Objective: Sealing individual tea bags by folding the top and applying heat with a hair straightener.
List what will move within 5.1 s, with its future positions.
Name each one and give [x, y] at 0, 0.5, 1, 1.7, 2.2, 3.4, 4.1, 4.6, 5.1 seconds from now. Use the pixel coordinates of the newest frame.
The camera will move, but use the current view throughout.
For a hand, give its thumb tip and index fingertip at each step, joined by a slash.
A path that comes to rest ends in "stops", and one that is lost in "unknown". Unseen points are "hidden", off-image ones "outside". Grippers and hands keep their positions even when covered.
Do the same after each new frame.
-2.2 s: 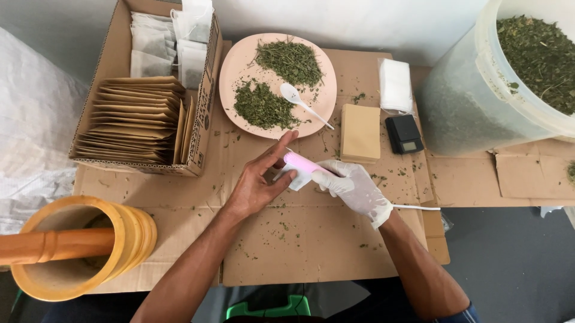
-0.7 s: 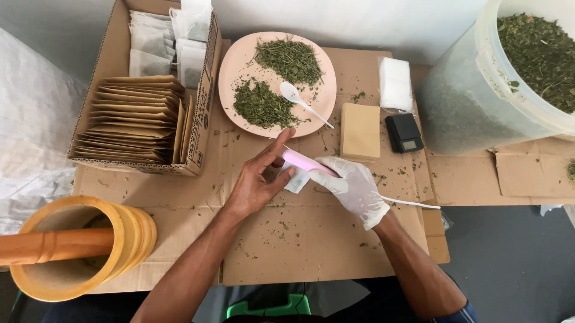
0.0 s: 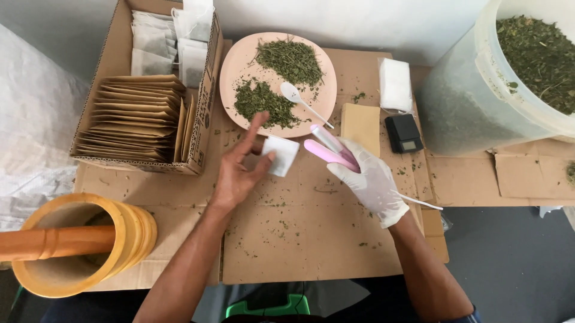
pink hair straightener: [335, 152] [323, 170] [311, 151] stops
white filled tea bag: [279, 155] [269, 150] [269, 151] [271, 159] [284, 165] [299, 176] [311, 158] [312, 190] [313, 178]
kraft paper pouch: [360, 128] [360, 128] [360, 128] [360, 131] [341, 132] [286, 197] [293, 175] [293, 173] [304, 172]
left hand: [271, 154]/[259, 113] [263, 150]/[242, 108] [262, 151]/[241, 109] [264, 157]/[244, 114] [274, 165]/[261, 116] [298, 179]/[294, 126] [291, 167]/[263, 96] [303, 182]/[295, 118] [308, 188]/[317, 154]
right hand: [322, 164]/[335, 138] [319, 182]/[324, 153] [359, 151]/[366, 135] [371, 157]/[367, 147] [364, 123]/[366, 115] [302, 170]/[292, 163] [314, 161]/[301, 156] [307, 174]/[302, 173] [300, 172]/[308, 175]

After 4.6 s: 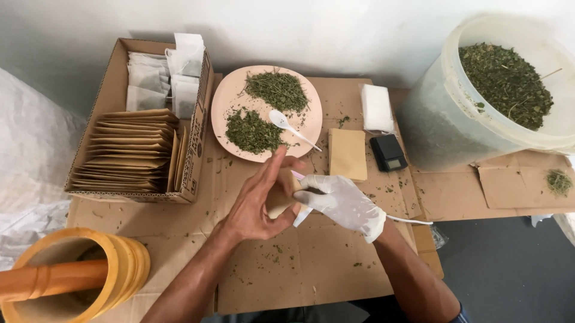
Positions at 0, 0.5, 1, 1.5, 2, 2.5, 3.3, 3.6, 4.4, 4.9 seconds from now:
white filled tea bag: [303, 213] [303, 201] [311, 208] hidden hidden hidden hidden [318, 177] [318, 168] [309, 170]
kraft paper pouch: [282, 197] [293, 196] [296, 200] [298, 203] [300, 197] [300, 208] [302, 208] [292, 194] [292, 190] [289, 186]
left hand: [293, 206]/[281, 145] [299, 211]/[305, 177] [301, 219]/[304, 179] [299, 223]/[310, 172] [299, 219]/[308, 166] [300, 223]/[313, 174] [308, 223]/[313, 180] [300, 210]/[294, 169] [304, 208]/[289, 160] [303, 202]/[284, 155]
right hand: [297, 197]/[293, 196] [290, 196]/[298, 197] [292, 189]/[298, 208] [296, 196]/[296, 186] [307, 195]/[303, 181] [301, 208]/[304, 200] [320, 205]/[313, 189] [312, 178]/[310, 169] [318, 162]/[320, 135] [300, 176]/[309, 132]

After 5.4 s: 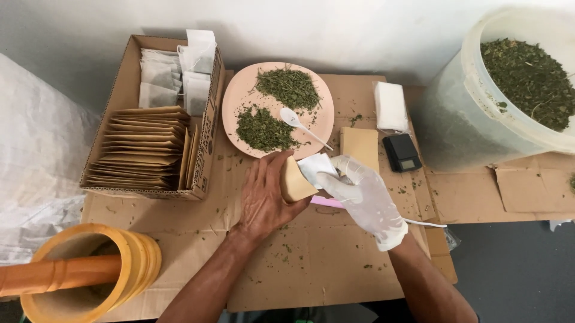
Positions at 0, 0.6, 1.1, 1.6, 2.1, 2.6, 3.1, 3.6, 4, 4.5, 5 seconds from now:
white filled tea bag: [317, 170] [312, 171] [305, 173] hidden hidden hidden hidden hidden hidden hidden hidden
kraft paper pouch: [296, 182] [293, 180] [294, 182] [300, 184] [303, 179] [305, 166] [310, 175] [308, 177] [310, 177] [310, 180] [293, 167]
left hand: [307, 196]/[288, 153] [305, 192]/[286, 151] [305, 190]/[290, 153] [306, 193]/[297, 161] [314, 196]/[303, 160] [281, 171]/[284, 157] [288, 177]/[288, 155] [289, 181]/[287, 155] [295, 182]/[295, 158] [303, 189]/[298, 162] [278, 173]/[276, 163]
right hand: [315, 177]/[317, 169] [314, 177]/[311, 175] [308, 184]/[307, 178] [288, 202]/[288, 186] [300, 189]/[297, 180] [318, 178]/[314, 161] [312, 196]/[300, 170] [314, 199]/[297, 171] [310, 195]/[295, 177] [307, 197]/[293, 181] [325, 176]/[318, 161]

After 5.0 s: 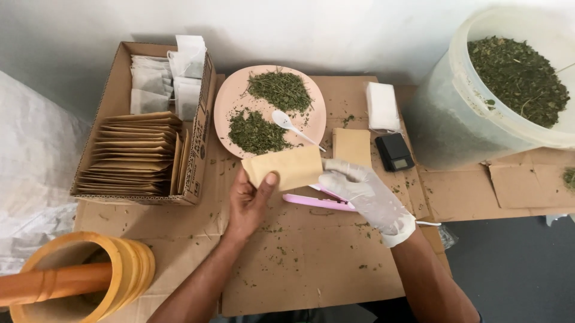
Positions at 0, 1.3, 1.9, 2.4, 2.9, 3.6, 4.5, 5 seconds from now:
kraft paper pouch: [284, 169] [283, 167] [288, 171] [298, 186] [296, 198] [299, 205] [298, 206] [292, 214]
left hand: [270, 176]/[267, 165] [270, 174]/[269, 161] [279, 179]/[274, 168] [290, 196]/[289, 182] [283, 185]/[284, 185] [296, 203]/[299, 184] [285, 187]/[290, 184] [282, 188]/[287, 179]
right hand: [315, 177]/[308, 162] [306, 183]/[306, 166] [320, 173]/[319, 156] [292, 181]/[299, 178] [299, 188]/[302, 185] [290, 203]/[286, 185] [303, 192]/[300, 194] [299, 191]/[293, 180]

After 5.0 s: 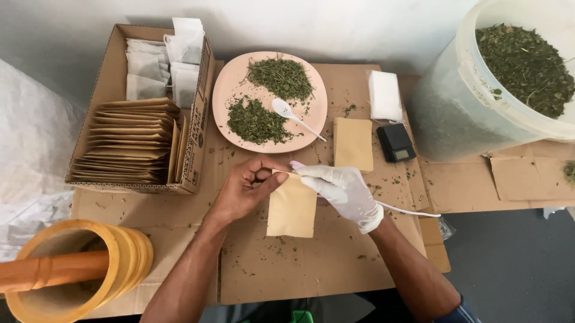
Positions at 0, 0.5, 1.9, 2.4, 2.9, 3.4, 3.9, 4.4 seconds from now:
pink hair straightener: [297, 166] [297, 166] [297, 166] [330, 189] [327, 189] [348, 164] [328, 169] [326, 169]
kraft paper pouch: [292, 204] [289, 199] [297, 175] [292, 162] [288, 158] [284, 160] [293, 176] [294, 179]
left hand: [282, 178]/[287, 168] [274, 176]/[278, 168] [289, 188]/[291, 163] [286, 183]/[288, 166] [278, 182]/[281, 166] [273, 180]/[277, 163] [286, 194]/[293, 179] [288, 194]/[295, 180]
right hand: [299, 180]/[294, 170] [305, 180]/[299, 169] [318, 161]/[318, 156] [331, 208]/[338, 169] [327, 205]/[331, 180] [346, 187]/[353, 146] [323, 185]/[327, 160] [323, 180]/[327, 161]

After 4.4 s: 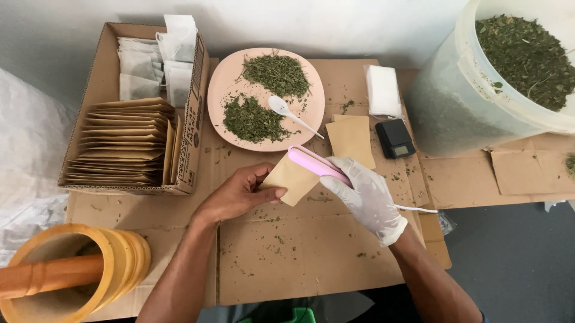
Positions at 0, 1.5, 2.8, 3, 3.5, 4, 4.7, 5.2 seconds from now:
pink hair straightener: [323, 168] [313, 175] [314, 173] [315, 172] [314, 172] [309, 177] stops
kraft paper pouch: [291, 178] [288, 188] [286, 189] [287, 189] [287, 186] [287, 192] stops
left hand: [286, 194]/[292, 179] [284, 176]/[285, 156] [282, 165]/[286, 163] [282, 166]/[286, 162] [279, 165]/[282, 164] [289, 181]/[292, 161] [286, 183]/[289, 164] [287, 186]/[290, 165]
right hand: [321, 178]/[325, 159] [315, 184]/[318, 165] [312, 178]/[316, 165] [312, 178]/[316, 165] [312, 180]/[315, 164] [311, 189]/[314, 170] stops

